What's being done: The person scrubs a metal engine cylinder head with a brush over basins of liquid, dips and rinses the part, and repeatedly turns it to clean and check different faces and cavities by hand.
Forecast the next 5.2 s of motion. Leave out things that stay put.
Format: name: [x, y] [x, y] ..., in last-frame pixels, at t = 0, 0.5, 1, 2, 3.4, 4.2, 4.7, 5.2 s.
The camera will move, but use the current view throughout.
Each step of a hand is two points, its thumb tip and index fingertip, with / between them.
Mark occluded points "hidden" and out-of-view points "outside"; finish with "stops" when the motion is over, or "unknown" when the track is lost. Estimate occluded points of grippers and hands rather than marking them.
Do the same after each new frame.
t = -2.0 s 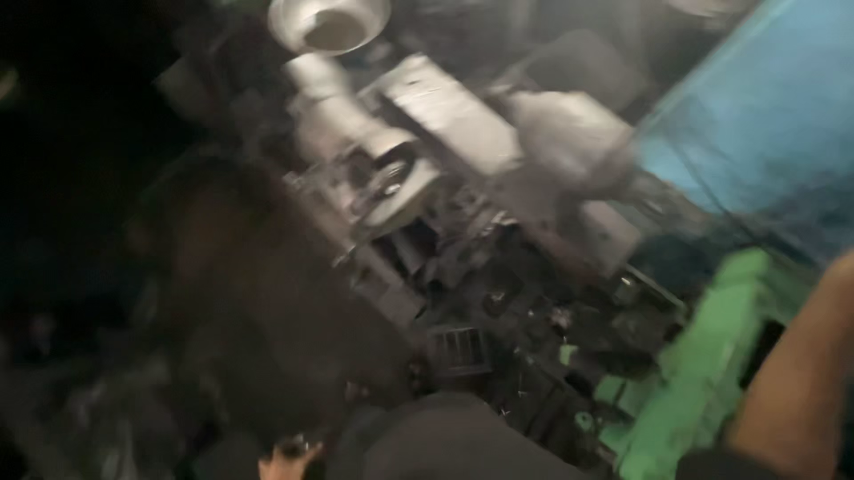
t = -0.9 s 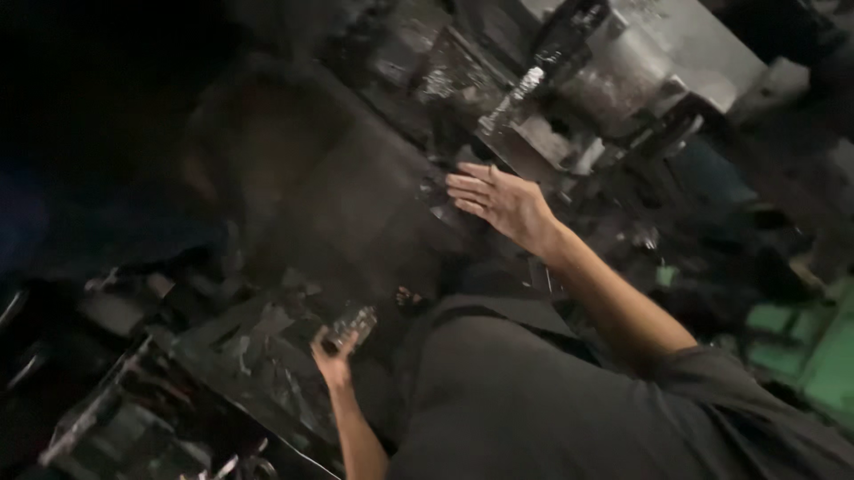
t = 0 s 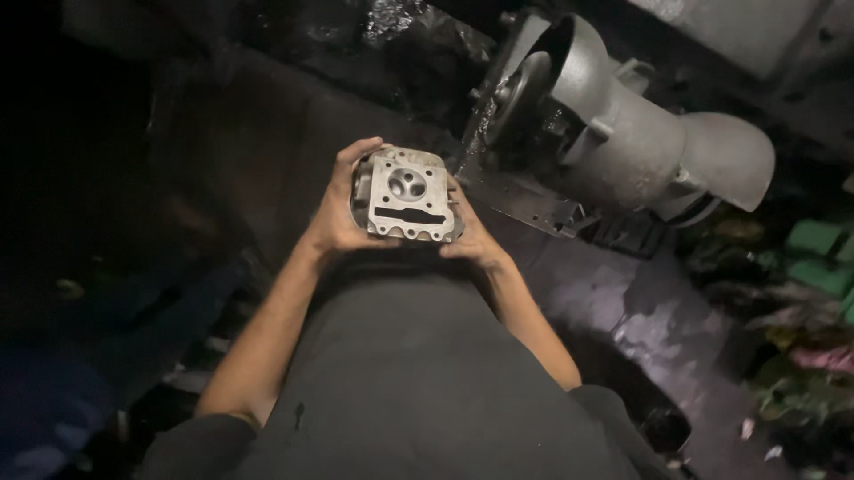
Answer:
metal engine cylinder head: [404, 196] [339, 64] outside outside outside outside outside outside
left hand: [402, 246]/[376, 141] [324, 128]/outside outside outside outside outside outside outside
right hand: [428, 255]/[422, 149] [425, 66]/[381, 41] outside outside outside outside outside outside

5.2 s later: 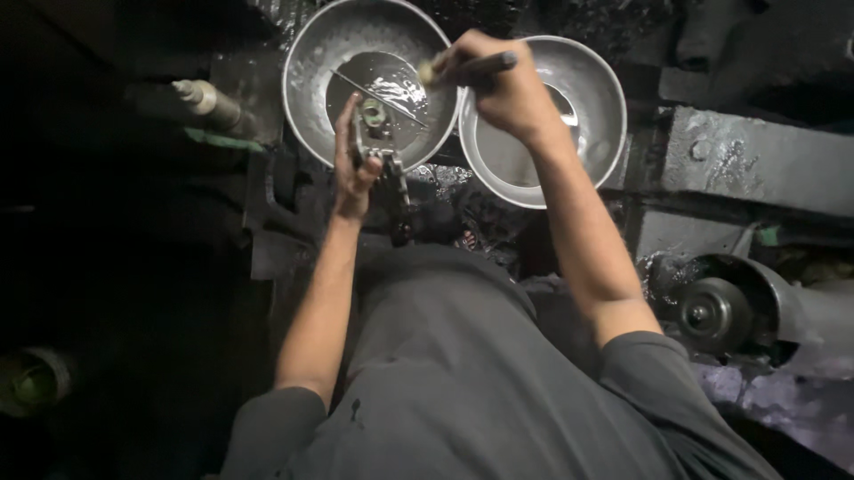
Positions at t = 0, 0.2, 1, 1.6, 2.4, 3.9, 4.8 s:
metal engine cylinder head: [380, 157] [377, 142] [368, 123] [347, 133] [369, 133] [387, 133] [451, 119]
long-handled cleaning brush with pale bristles: [466, 68] [475, 92] [433, 126] [551, 94] [531, 107] [529, 163] [556, 160]
left hand: [377, 162]/[353, 91] [378, 143]/[340, 93] [348, 96]/[331, 99] [294, 139]/[332, 106] [307, 138]/[350, 92] [331, 115]/[380, 79] [412, 90]/[460, 68]
right hand: [455, 81]/[457, 68] [429, 107]/[440, 91] [415, 132]/[436, 116] [513, 93]/[523, 84] [481, 115]/[500, 103] [514, 167]/[523, 153] [538, 155]/[552, 144]

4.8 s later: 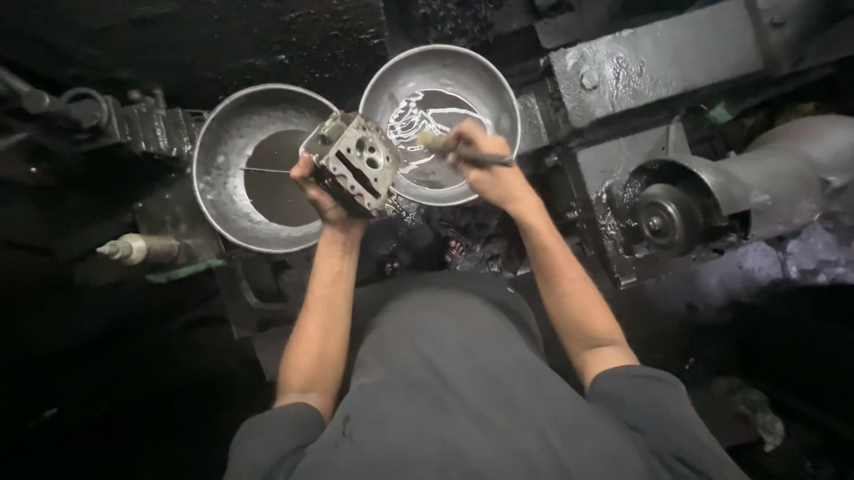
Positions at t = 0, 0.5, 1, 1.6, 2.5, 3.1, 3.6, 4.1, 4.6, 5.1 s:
metal engine cylinder head: [352, 163] [397, 159] [414, 176] [372, 147] [358, 148] [374, 155] [379, 162] [364, 191] [368, 230] [415, 212]
long-handled cleaning brush with pale bristles: [463, 152] [524, 119] [532, 97] [471, 178] [521, 125] [536, 131] [523, 143] [541, 121] [469, 139] [448, 168]
left hand: [303, 157]/[339, 118] [346, 143]/[386, 122] [397, 176]/[420, 131] [325, 127]/[360, 111] [311, 156]/[349, 116] [327, 160]/[367, 123] [339, 140]/[396, 115] [303, 165]/[382, 137] [312, 210]/[384, 180] [353, 199]/[408, 169]
right hand: [447, 156]/[452, 141] [490, 123]/[499, 111] [503, 116]/[504, 104] [454, 178]/[455, 171] [486, 135]/[494, 126] [499, 134]/[511, 121] [500, 146]/[514, 130] [498, 125]/[520, 117] [456, 144]/[454, 121] [471, 240]/[475, 182]

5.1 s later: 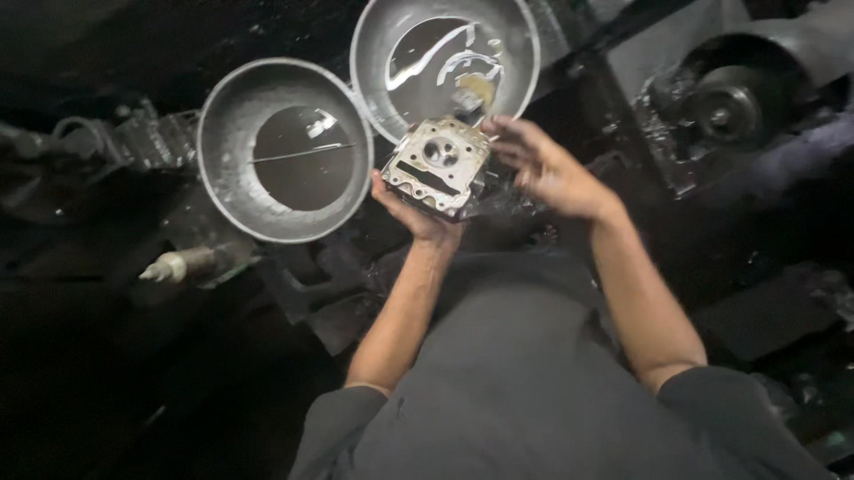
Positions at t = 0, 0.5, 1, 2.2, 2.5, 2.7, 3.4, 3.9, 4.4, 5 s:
metal engine cylinder head: [438, 168] [645, 194] [676, 209] [726, 215] [771, 211] [742, 207] [739, 186] [703, 201] [726, 198] [743, 192]
left hand: [369, 169]/[420, 121] [630, 227]/[588, 144] [673, 248]/[633, 185] [691, 246]/[690, 187] [721, 226]/[718, 185] [711, 200]/[702, 180] [741, 158]/[748, 156] [705, 179]/[702, 178] [723, 181]/[718, 173] [751, 174]/[751, 160]
right hand: [506, 185]/[496, 119] [689, 247]/[655, 157] [757, 237]/[684, 169] [799, 273]/[783, 182] [825, 279]/outside [798, 243]/[810, 174] [720, 194]/[767, 148] [700, 214]/[732, 173] [731, 220]/[763, 173] [721, 221]/[785, 174]

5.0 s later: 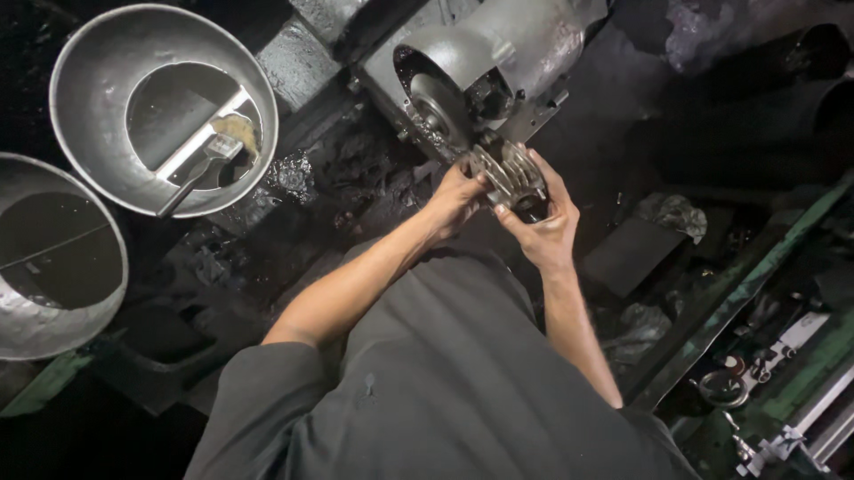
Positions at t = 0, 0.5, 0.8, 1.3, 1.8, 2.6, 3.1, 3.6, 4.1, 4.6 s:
metal engine cylinder head: [506, 177] [507, 173] [506, 170] [504, 172] [490, 191] [460, 196] [471, 193] [470, 190] [467, 195] [463, 207]
left hand: [499, 163]/[508, 145] [498, 156]/[504, 145] [506, 160]/[509, 148] [494, 160]/[511, 147] [488, 187]/[476, 157] [450, 183]/[448, 167] [461, 175]/[468, 163] [460, 175]/[475, 169] [457, 177]/[468, 169] [465, 217]/[453, 166]
right hand: [498, 208]/[533, 154] [499, 205]/[529, 147] [500, 203]/[526, 143] [499, 200]/[513, 143] [488, 224]/[511, 168] [453, 210]/[471, 179] [463, 202]/[482, 171] [460, 207]/[484, 176] [460, 209]/[481, 177] [462, 231]/[476, 197]

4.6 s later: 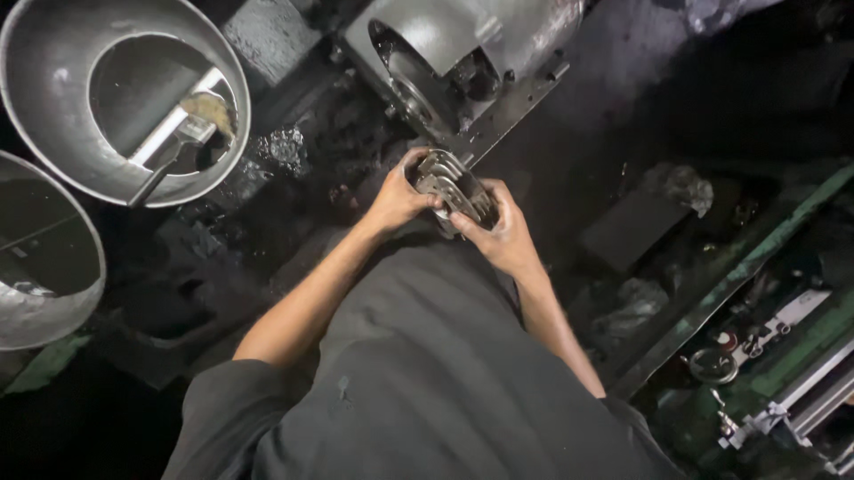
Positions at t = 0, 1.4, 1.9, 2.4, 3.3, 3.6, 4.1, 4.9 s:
metal engine cylinder head: [452, 191] [477, 182] [481, 160] [471, 164] [425, 186] [422, 177] [436, 176] [484, 169]
left hand: [454, 201]/[443, 146] [458, 180]/[454, 153] [465, 155]/[476, 150] [459, 161]/[473, 152] [414, 203]/[387, 165] [411, 180]/[382, 146] [430, 170]/[402, 143] [456, 166]/[477, 150]
right hand: [450, 218]/[466, 181] [490, 184]/[497, 161] [486, 163]/[502, 124] [469, 167]/[495, 138] [438, 161]/[423, 147] [436, 145]/[417, 131] [454, 139]/[428, 133] [469, 185]/[499, 153]

